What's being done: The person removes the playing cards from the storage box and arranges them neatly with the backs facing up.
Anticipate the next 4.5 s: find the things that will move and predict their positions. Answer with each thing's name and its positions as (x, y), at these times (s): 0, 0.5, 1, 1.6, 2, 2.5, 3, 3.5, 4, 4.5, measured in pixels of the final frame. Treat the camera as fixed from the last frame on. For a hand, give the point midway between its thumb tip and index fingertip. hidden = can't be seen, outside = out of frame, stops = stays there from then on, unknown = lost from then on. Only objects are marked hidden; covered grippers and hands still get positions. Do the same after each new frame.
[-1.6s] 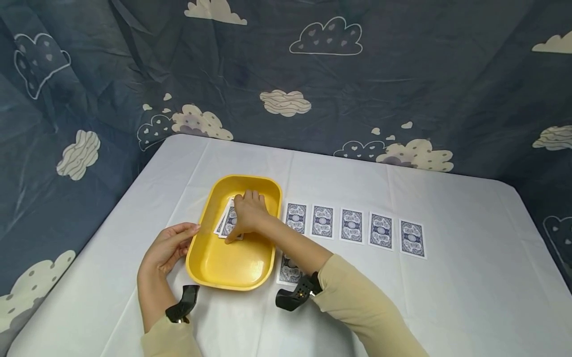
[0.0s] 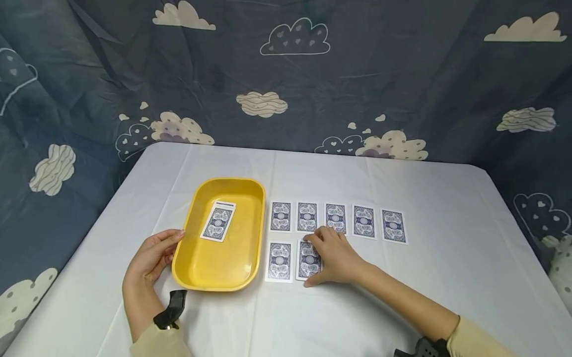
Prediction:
blue-backed playing card: (216, 223) (216, 223) (216, 223) (216, 223) (214, 223) (213, 223) (224, 210) (287, 200) (334, 244) (341, 265)
right hand: (313, 259) (309, 255) (269, 215) (225, 216) (225, 224) (225, 225) (234, 209) (293, 202) (339, 244) (345, 265)

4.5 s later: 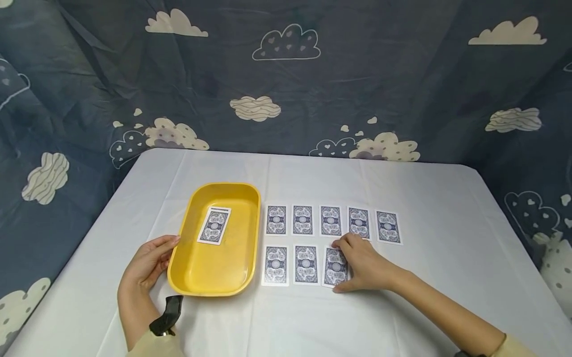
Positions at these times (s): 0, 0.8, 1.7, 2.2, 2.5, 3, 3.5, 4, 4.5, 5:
blue-backed playing card: (213, 226) (213, 226) (213, 226) (213, 226) (210, 225) (210, 227) (208, 223) (247, 202) (324, 217) (364, 260)
right hand: (340, 267) (339, 265) (249, 210) (217, 218) (220, 226) (221, 227) (218, 221) (254, 201) (330, 216) (367, 259)

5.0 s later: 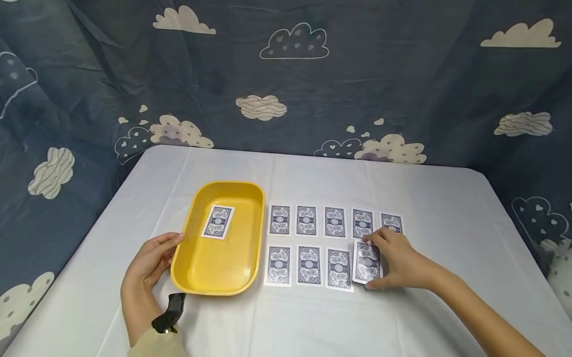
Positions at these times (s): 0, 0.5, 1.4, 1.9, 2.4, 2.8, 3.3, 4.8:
blue-backed playing card: (217, 222) (217, 222) (217, 222) (217, 222) (213, 221) (213, 222) (214, 221) (274, 194)
right hand: (371, 262) (374, 273) (329, 222) (247, 205) (221, 226) (222, 224) (222, 221) (279, 194)

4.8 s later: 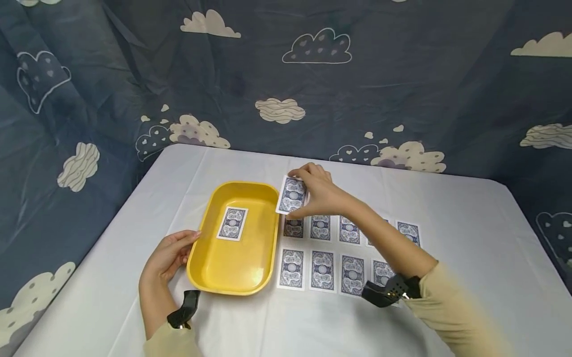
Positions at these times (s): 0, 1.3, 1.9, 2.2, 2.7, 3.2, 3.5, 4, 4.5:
blue-backed playing card: (291, 196) (422, 287) stops
right hand: (297, 197) (422, 289) (404, 266) (367, 240) (283, 208) (240, 217) (239, 222) (239, 224) (236, 231)

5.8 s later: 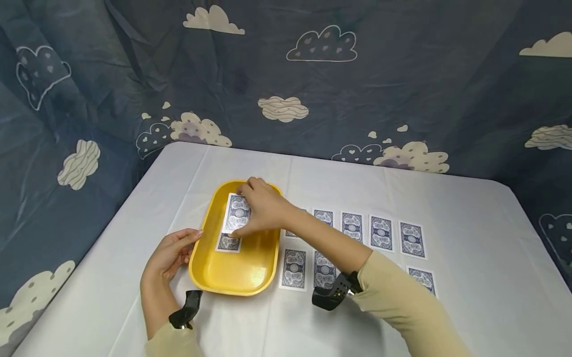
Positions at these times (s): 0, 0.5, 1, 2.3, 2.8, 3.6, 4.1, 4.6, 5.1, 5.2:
blue-backed playing card: (238, 214) (322, 195) (412, 212) (447, 245) stops
blue-backed playing card: (230, 238) (230, 238) (230, 238) (230, 238) (230, 238) (230, 238) (230, 235) (229, 243) (244, 224) (251, 221)
right hand: (245, 213) (327, 197) (414, 213) (443, 240) (400, 209) (263, 214) (239, 236) (235, 242) (249, 223) (257, 220)

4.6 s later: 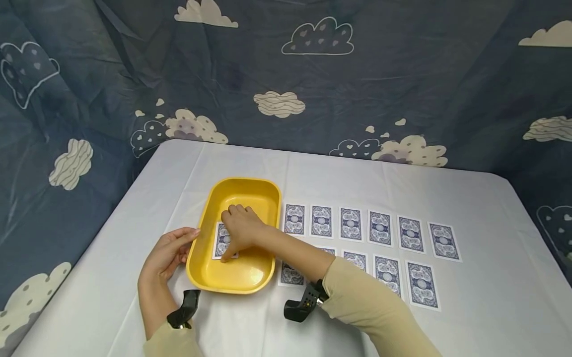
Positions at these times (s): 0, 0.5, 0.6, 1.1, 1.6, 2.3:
blue-backed playing card: (227, 241) (241, 222) (249, 219) (310, 222) (399, 239) (464, 284)
right hand: (233, 240) (246, 221) (254, 218) (313, 224) (399, 240) (461, 284)

